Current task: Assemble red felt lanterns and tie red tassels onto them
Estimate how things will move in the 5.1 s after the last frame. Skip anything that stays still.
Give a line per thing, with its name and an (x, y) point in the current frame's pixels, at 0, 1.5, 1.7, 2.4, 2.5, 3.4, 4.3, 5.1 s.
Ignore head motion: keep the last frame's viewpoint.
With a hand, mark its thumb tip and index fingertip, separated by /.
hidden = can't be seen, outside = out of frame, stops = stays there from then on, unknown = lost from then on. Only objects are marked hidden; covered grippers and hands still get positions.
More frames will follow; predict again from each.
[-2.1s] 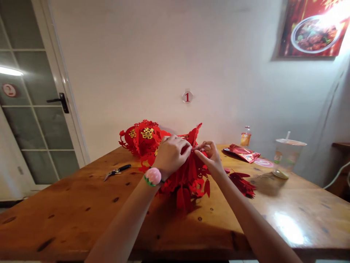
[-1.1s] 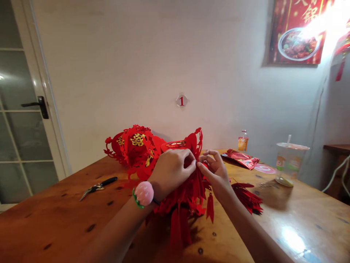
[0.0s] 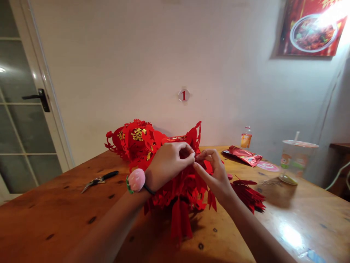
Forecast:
small red felt tassel: hidden hidden (208, 166) (213, 166) hidden hidden (212, 168) (216, 168)
right hand: (196, 163)/(202, 159) (198, 163)/(204, 160) (200, 162)/(205, 158) (202, 159)/(209, 156) (202, 158)/(210, 156) (202, 159)/(210, 154) (201, 164)/(210, 158) (209, 158)/(219, 154)

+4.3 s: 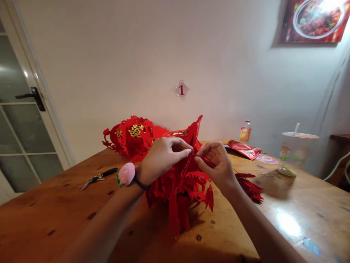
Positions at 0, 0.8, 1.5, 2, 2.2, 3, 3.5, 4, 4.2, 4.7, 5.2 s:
small red felt tassel: (208, 162) (212, 162) (211, 162) (242, 158) (253, 158) hidden hidden hidden hidden hidden hidden
left hand: (191, 151)/(193, 151) (188, 145)/(186, 148) (186, 147)/(183, 150) (181, 142)/(178, 145) (181, 143)/(178, 147) (184, 148)/(180, 148) (177, 139)/(174, 137) (176, 138)/(173, 136) (174, 137)/(169, 137) (176, 138)/(168, 138) (177, 138)/(168, 136)
right hand: (197, 159)/(206, 153) (205, 152)/(215, 148) (205, 152)/(214, 147) (241, 147)/(249, 147) (249, 150)/(257, 151) (241, 161)/(245, 159) (239, 157)/(244, 155) (201, 136)/(199, 133) (179, 140)/(173, 135) (183, 139)/(180, 142) (183, 141)/(180, 145)

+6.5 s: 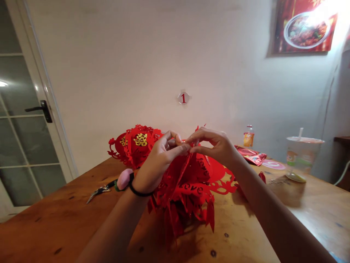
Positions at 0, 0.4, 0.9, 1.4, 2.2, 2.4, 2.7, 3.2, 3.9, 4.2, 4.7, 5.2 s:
left hand: (190, 146)/(182, 145) (192, 147)/(181, 146) (191, 145)/(180, 146) (192, 143)/(186, 138) (189, 143)/(189, 144) (188, 142)/(188, 144) (189, 142)/(188, 144) (189, 141)/(189, 144) (190, 141)/(189, 143) (191, 142)/(191, 142) (192, 141)/(193, 140) (189, 141)/(189, 145)
right hand: (191, 151)/(186, 143) (192, 150)/(193, 145) (192, 149)/(191, 142) (195, 143)/(196, 142) (192, 144)/(194, 142) (192, 143)/(194, 142) (192, 143)/(194, 143) (192, 143)/(194, 142) (192, 143)/(193, 143) (193, 143)/(194, 143) (194, 142)/(195, 141) (192, 144)/(193, 143)

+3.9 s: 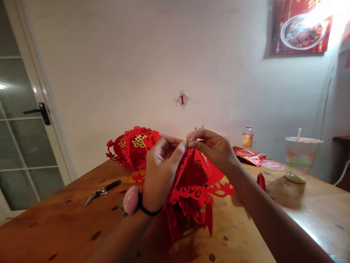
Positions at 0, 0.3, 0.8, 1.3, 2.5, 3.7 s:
left hand: (186, 143)/(186, 145) (187, 144)/(187, 145) (188, 143)/(189, 142) (185, 143)/(185, 147) (180, 138)/(178, 129) (193, 148)/(191, 137)
right hand: (189, 145)/(190, 145) (189, 145)/(191, 145) (191, 144)/(191, 143) (188, 146)/(189, 145) (201, 134)/(201, 135) unknown

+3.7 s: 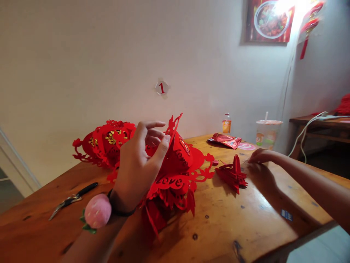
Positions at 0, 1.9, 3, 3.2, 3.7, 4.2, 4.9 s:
red felt lantern with couple picture and Love lettering: (167, 171) (177, 139) (174, 152) (160, 152) (149, 160) stops
small red felt tassel: hidden hidden (207, 189) (207, 189) (207, 189) (173, 168) (173, 167)
left hand: (167, 138)/(164, 126) (175, 158)/(172, 158) (144, 138)/(143, 152) (134, 135)/(132, 150) (122, 131)/(112, 134) (165, 152)/(165, 154) (166, 153)/(165, 156)

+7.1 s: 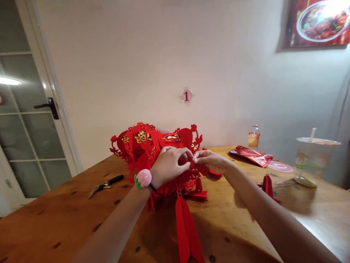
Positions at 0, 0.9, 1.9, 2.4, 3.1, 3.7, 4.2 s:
small red felt tassel: (202, 169) (199, 173) (237, 178) (255, 180) stops

